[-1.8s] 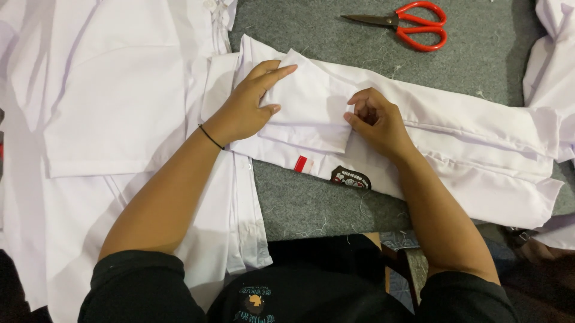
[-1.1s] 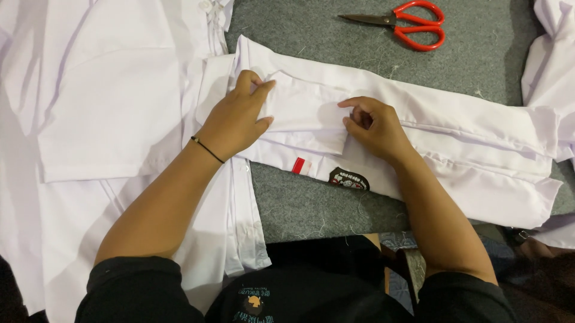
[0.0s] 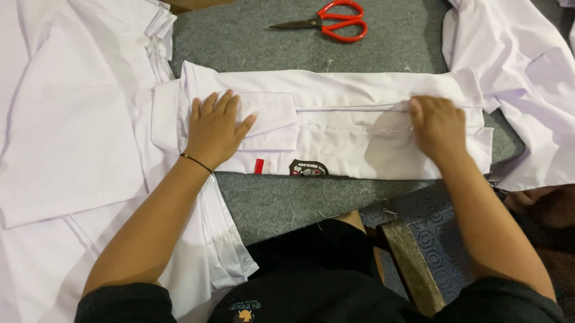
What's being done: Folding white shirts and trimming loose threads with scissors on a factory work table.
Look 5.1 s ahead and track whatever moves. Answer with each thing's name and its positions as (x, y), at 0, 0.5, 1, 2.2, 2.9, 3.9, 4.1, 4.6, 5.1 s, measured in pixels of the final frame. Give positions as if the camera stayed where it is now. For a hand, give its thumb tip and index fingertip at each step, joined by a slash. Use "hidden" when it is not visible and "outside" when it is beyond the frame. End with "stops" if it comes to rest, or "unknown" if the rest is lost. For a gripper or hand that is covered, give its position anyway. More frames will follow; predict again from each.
left hand: (254, 119)/(236, 99) (268, 107)/(259, 82) (264, 112)/(260, 87) (307, 95)/(308, 91) (212, 66)/(196, 69) (278, 134)/(282, 105) (278, 132)/(281, 107) (394, 149)/(396, 112) (414, 139)/(418, 113)
right hand: (409, 105)/(413, 100) (470, 75)/(473, 75) (472, 68)/(486, 73) (479, 93)/(489, 80) (469, 69)/(473, 80) (483, 103)/(488, 127) (472, 111)/(487, 116) (478, 108)/(487, 123) (487, 88)/(509, 104)

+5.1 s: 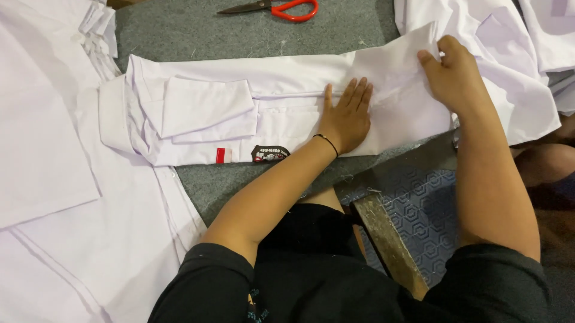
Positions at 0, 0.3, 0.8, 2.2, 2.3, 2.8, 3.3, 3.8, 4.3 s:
white collared shirt with red flag patch and black badge: (279, 108) (263, 108) (243, 106) (238, 105) stops
left hand: (369, 111)/(370, 86) (341, 101)/(359, 96) (317, 90)/(301, 59) (344, 140)/(352, 155) (350, 137)/(352, 155) (353, 123)/(354, 121) (321, 109)/(327, 107) (333, 139)/(327, 99) (339, 136)/(323, 99)
right hand: (425, 51)/(445, 64) (352, 65)/(363, 56) (384, 55)/(387, 53) (349, 45)/(351, 54) (349, 47)/(354, 55) (360, 54)/(362, 57) (353, 91)/(354, 88) (354, 103)/(363, 85) (355, 101)/(367, 97)

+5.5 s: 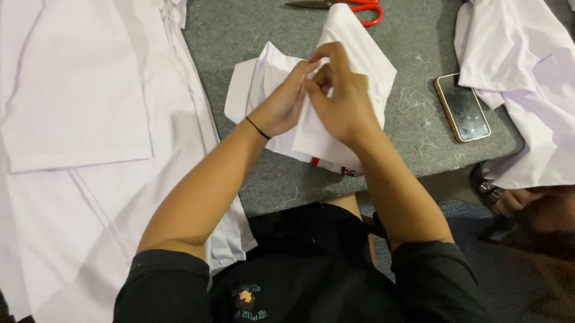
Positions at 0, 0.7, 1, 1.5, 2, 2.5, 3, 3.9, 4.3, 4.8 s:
white collared shirt with red flag patch and black badge: (316, 99) (298, 95) (295, 89) (295, 90) (291, 95) (287, 98) (290, 102) (291, 95) stops
left hand: (319, 60)/(328, 73) (268, 72)/(269, 79) (260, 67)/(251, 76) (257, 68)/(249, 60) (254, 76)/(247, 63) (302, 101)/(292, 68) (302, 109)/(292, 73) (333, 191)/(352, 164) (315, 160)/(349, 160) (331, 185)/(349, 169)
right hand: (311, 85)/(313, 61) (290, 125)/(289, 113) (280, 164)/(285, 133) (326, 161)/(320, 137) (336, 162)/(314, 150) (324, 157)/(320, 146) (348, 63)/(343, 57) (354, 70)/(353, 71) (350, 67)/(351, 71) (346, 69)/(349, 70)

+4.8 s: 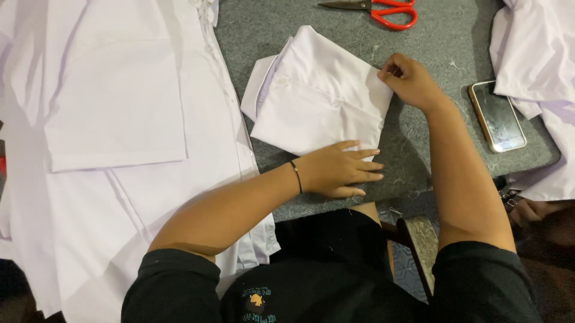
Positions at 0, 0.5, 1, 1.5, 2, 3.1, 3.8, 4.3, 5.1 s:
white collared shirt with red flag patch and black badge: (323, 97) (320, 106) (317, 106) (323, 103) (336, 102) (314, 126) (312, 117) stops
left hand: (363, 194)/(382, 178) (348, 153)/(349, 111) (335, 183)/(348, 159) (270, 108)/(241, 74) (261, 51)/(265, 37) (258, 79)/(258, 68) (262, 67)/(267, 51) (262, 67)/(265, 64) (247, 59)/(247, 65)
right hand: (381, 74)/(383, 75) (294, 71)/(281, 48) (315, 49)/(315, 28) (284, 170)/(282, 124) (319, 126)/(310, 93) (350, 74)/(348, 65) (353, 60)/(349, 51) (350, 60)/(347, 53) (346, 60)/(342, 54)

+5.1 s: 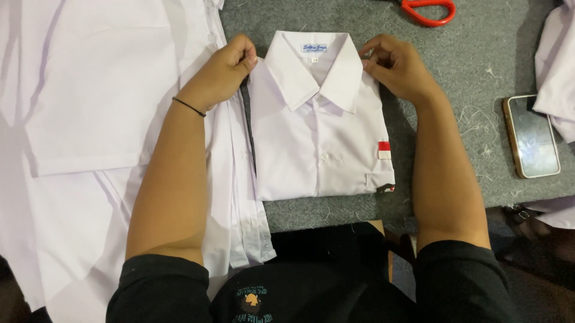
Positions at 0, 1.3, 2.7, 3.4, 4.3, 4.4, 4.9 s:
left hand: (251, 57)/(250, 64) (252, 73)/(253, 49) (354, 201)/(386, 178) (354, 203)/(386, 182) (352, 205)/(385, 181) (355, 209)/(387, 181) (341, 127)/(347, 114)
right hand: (365, 64)/(362, 57) (367, 63)/(369, 29) (399, 82)/(375, 95) (416, 48)/(412, 48) (405, 29)/(401, 23) (414, 27)/(409, 26) (332, 84)/(331, 58)

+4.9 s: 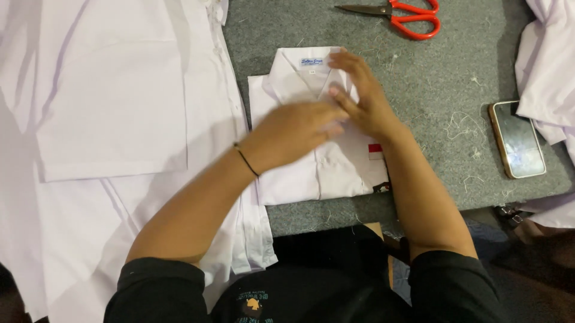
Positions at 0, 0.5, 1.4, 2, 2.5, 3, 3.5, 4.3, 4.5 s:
left hand: (340, 129)/(346, 118) (259, 78)/(258, 82) (256, 72)/(245, 84) (242, 73)/(251, 82) (242, 73)/(245, 84) (266, 106)/(244, 71) (237, 79)/(232, 41) (316, 110)/(300, 69) (307, 97)/(284, 57)
right hand: (331, 89)/(329, 66) (302, 120)/(290, 88) (302, 121)/(290, 91) (300, 122)/(290, 91) (301, 121)/(289, 92) (300, 122)/(289, 92) (300, 122)/(289, 94) (329, 86)/(334, 53) (328, 91)/(335, 55)

